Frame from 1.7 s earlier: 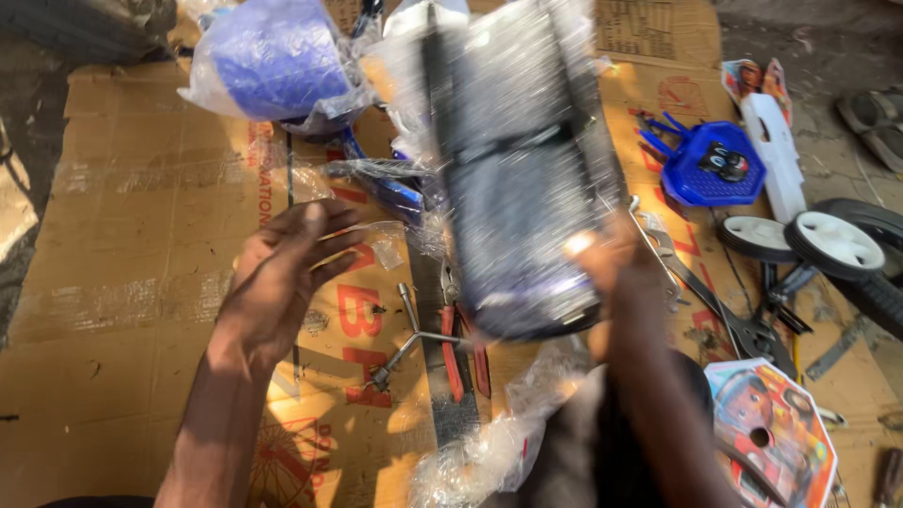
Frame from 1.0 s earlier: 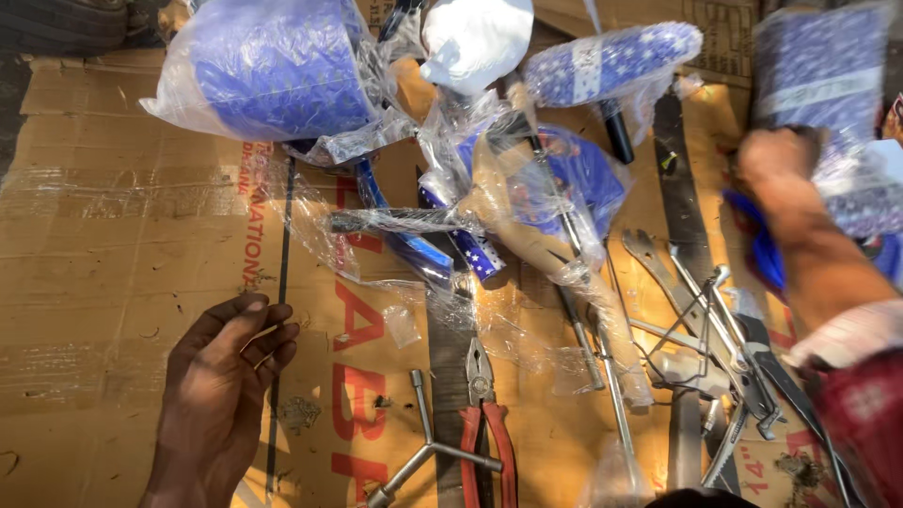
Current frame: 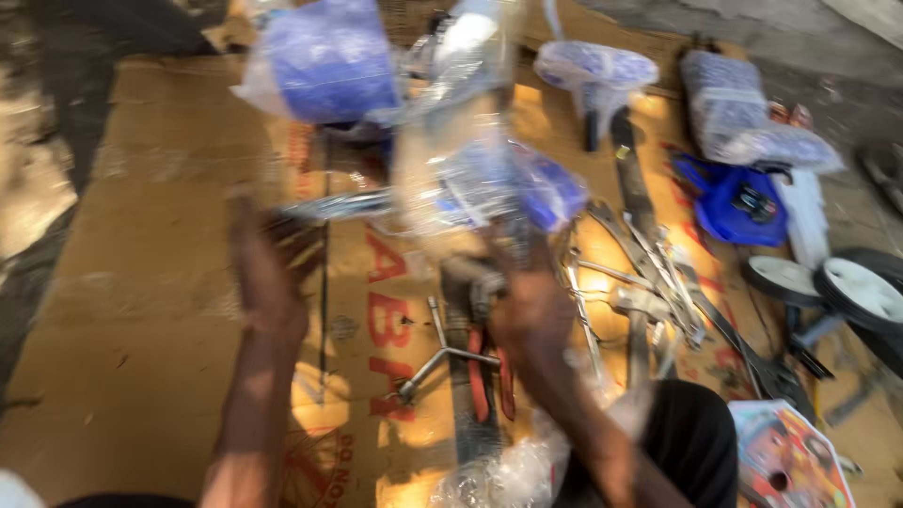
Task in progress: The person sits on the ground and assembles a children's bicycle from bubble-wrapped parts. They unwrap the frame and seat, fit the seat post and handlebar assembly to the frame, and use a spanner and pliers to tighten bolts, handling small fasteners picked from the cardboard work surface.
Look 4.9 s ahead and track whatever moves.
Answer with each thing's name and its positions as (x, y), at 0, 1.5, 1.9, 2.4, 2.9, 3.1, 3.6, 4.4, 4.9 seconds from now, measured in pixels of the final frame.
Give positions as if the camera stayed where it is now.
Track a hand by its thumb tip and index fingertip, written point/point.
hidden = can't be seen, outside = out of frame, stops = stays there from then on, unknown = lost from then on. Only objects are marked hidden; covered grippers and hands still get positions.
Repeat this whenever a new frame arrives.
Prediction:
plastic-wrapped black bicycle frame: (444, 162) (315, 255) (301, 252) (179, 268) stops
blue star-patterned foam pad tube: hidden (742, 228) (671, 228) (685, 239) stops
handlebar with bagged blue cartoon shield: (536, 190) (536, 190) (536, 190) (505, 162) (677, 257) (432, 140) (279, 141) (431, 195) (371, 146)
wrapped shiny blue mudguard: (421, 195) (421, 195) (421, 195) (421, 195) (421, 192) (421, 191) (421, 188) (503, 137) (503, 137)
silver clamp bolt: hidden hidden hidden hidden hidden hidden (423, 319) (436, 324) (444, 328)
left hand: (238, 200)/(285, 211) (281, 209)/(264, 230) (254, 214)/(248, 231) (131, 203)/(72, 210) (466, 267)/(399, 182) (386, 236)/(369, 198) (314, 226)/(318, 240) (414, 268)/(418, 281) (367, 223)/(357, 215)
right hand: (509, 295)/(488, 239) (723, 266)/(754, 251) (659, 229)/(694, 201) (515, 184)/(536, 162) outside/(787, 90) (787, 139)/(667, 127) (417, 223)/(440, 198) (529, 248)/(546, 226) (442, 362)/(438, 326)

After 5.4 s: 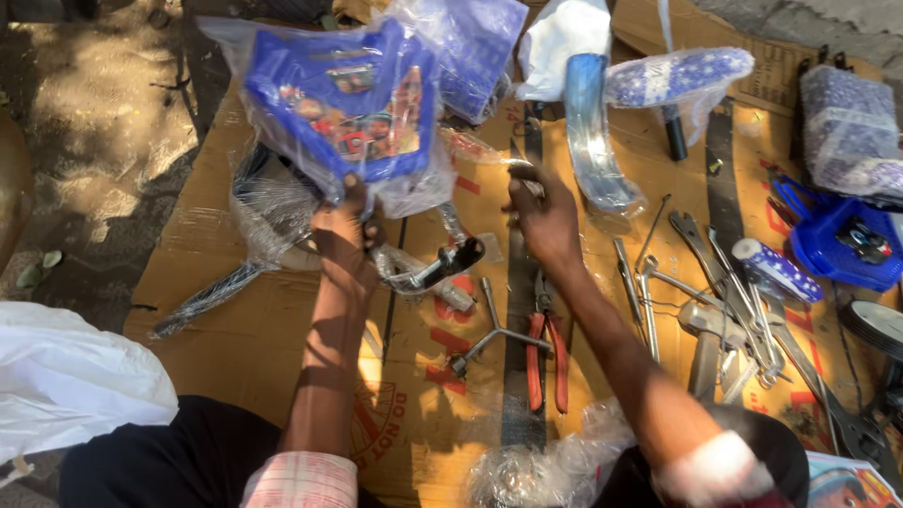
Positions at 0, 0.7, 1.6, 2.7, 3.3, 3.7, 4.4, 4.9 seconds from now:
handlebar with bagged blue cartoon shield: (346, 110) (410, 123) (451, 156) (455, 152) (456, 139) stops
silver clamp bolt: hidden hidden hidden (507, 265) (485, 244) (483, 241) (479, 239) (476, 237)
left hand: (353, 171)/(357, 191) (394, 187)/(395, 203) (492, 243)/(481, 256) (486, 266)/(484, 261) (457, 242)/(459, 236) (462, 240)/(465, 235) (461, 218)/(456, 248) (446, 213)/(448, 263)
right hand: (509, 189)/(509, 170) (501, 117)/(494, 108) (526, 284)/(532, 254) (541, 281)/(520, 262) (524, 272)/(504, 245) (514, 270)/(499, 238) (487, 249)/(489, 234) (486, 254)/(491, 242)

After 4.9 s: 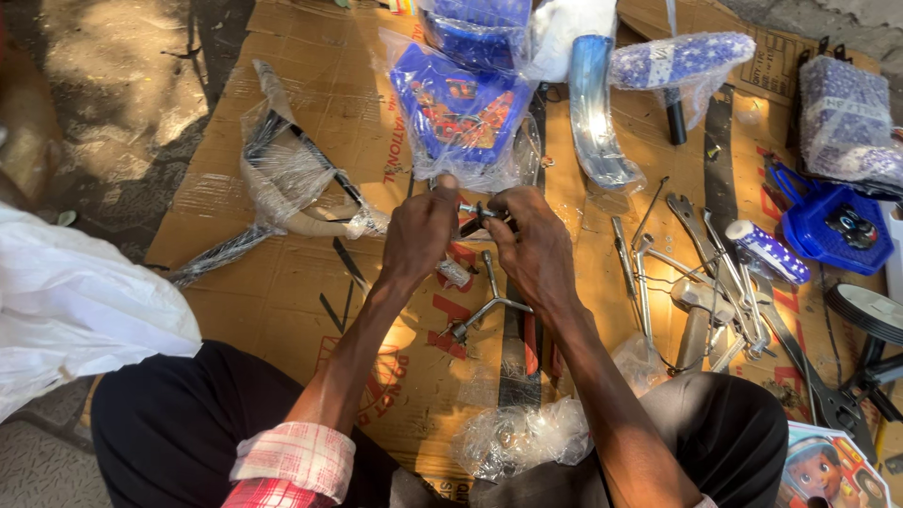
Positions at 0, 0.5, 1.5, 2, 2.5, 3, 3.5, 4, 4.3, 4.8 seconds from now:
silver clamp bolt: (477, 209) (481, 212) (449, 192) (497, 267) (531, 260) (552, 252) (571, 245) stops
bubble-wrapped saddle with black post: (680, 62) (680, 62) (680, 62) (680, 62) (680, 62) (680, 62) (680, 62) (682, 57) outside (633, 288)
left hand: (449, 183)/(449, 233) (462, 186)/(456, 227) (430, 179)/(428, 222) (495, 256)/(472, 272) (536, 275)/(531, 263) (502, 227)/(478, 182) (483, 235)/(480, 237) (479, 238)/(479, 238) (480, 239)/(471, 239) (529, 239)/(516, 189)
right hand: (487, 222)/(491, 211) (489, 222)/(495, 207) (504, 211)/(513, 201) (507, 268)/(501, 265) (566, 255)/(539, 260) (551, 281)/(558, 278) (645, 189)/(639, 195) (658, 128)/(667, 134) (743, 97)/(737, 114) (661, 153)/(672, 172)

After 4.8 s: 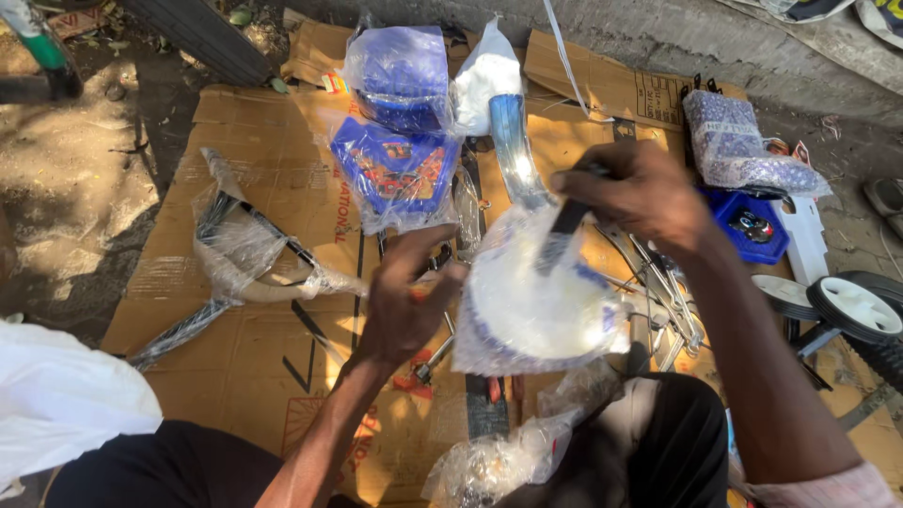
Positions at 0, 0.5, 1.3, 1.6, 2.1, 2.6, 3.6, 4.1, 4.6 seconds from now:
bubble-wrapped saddle with black post: (539, 299) (424, 259) (354, 218) (352, 231) (332, 287) (333, 293) (323, 278) (327, 278) (336, 280)
octagonal cartoon wheel cover: (754, 443) (754, 443) (754, 443) (754, 443) (754, 443) (754, 443) (773, 498) outside outside
left hand: (462, 272)/(447, 231) (381, 269)/(394, 193) (327, 271)/(357, 212) (342, 263)/(351, 209) (344, 278)/(330, 260) (338, 294)/(312, 258) (318, 279)/(292, 275) (318, 285)/(293, 277) (328, 286)/(302, 276)
right hand: (557, 186)/(572, 200) (422, 230)/(459, 134) (373, 242)/(386, 191) (379, 245)/(386, 236) (345, 278)/(337, 265) (336, 277)/(344, 266) outside outside outside

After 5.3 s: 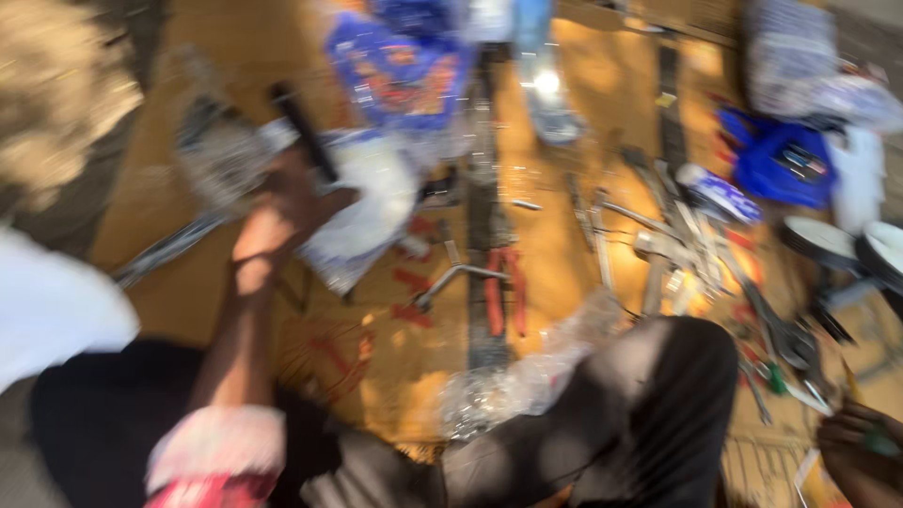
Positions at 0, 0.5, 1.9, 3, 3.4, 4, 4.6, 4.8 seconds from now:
bubble-wrapped saddle with black post: (350, 195) (370, 191) (381, 189) (380, 192) (381, 191) (379, 193) (377, 195) (353, 170)
yellow screwdriver with green handle: (864, 416) (398, 289) (375, 279) (368, 270) (366, 268) (410, 275) (428, 276) (446, 272)
left hand: (325, 197)/(352, 174) (374, 191)/(340, 136) (381, 187)/(349, 139) (382, 183)/(351, 137) (389, 185)/(352, 130) (389, 193)/(358, 150) (385, 186)/(354, 152) (364, 179)/(326, 149)
right hand: (835, 398)/(832, 397) (482, 324)/(487, 283) (450, 304)/(455, 277) (454, 295)/(455, 280) (446, 290)/(454, 287) (476, 278)/(464, 288) (473, 290)/(456, 303) (482, 318)/(477, 324)

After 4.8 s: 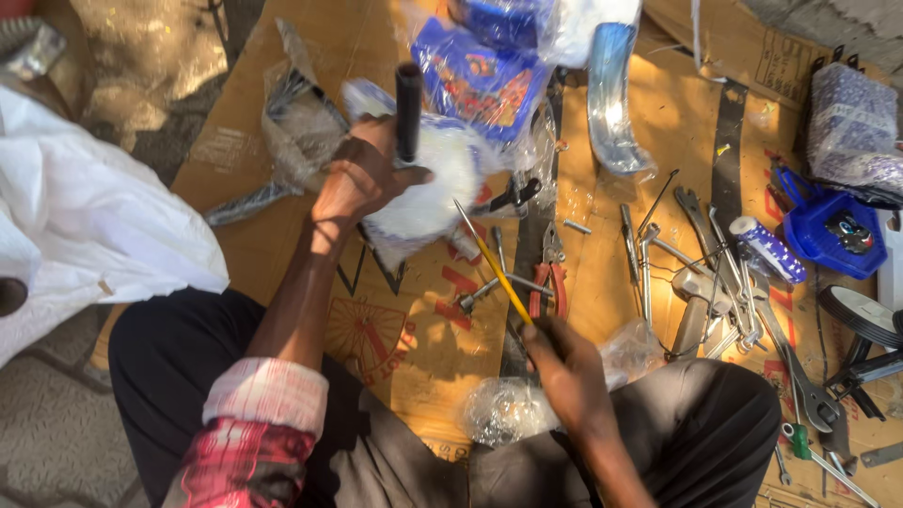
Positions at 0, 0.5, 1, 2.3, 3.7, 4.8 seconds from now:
handlebar with bagged blue cartoon shield: (477, 85) (477, 85) (477, 85) (494, 76) (493, 71) (488, 69)
bubble-wrapped saddle with black post: (423, 169) (557, 133) (570, 75) (494, 151) (507, 137) (504, 134)
yellow screwdriver with green handle: (505, 282) (510, 320) stops
bunch of long metal spanners: (713, 251) (713, 251) (713, 251) (713, 251) (809, 294) (754, 193)
left hand: (432, 180)/(402, 145) (516, 207)/(554, 222) (520, 174)/(528, 159) (479, 204)/(487, 185) (521, 243)/(496, 166) (460, 148)/(467, 150)
right hand: (527, 333)/(518, 338) (551, 180)/(567, 120) (627, 65)/(619, 56) (521, 147)/(529, 132) (859, 378)/(868, 382) (814, 204)/(747, 184)

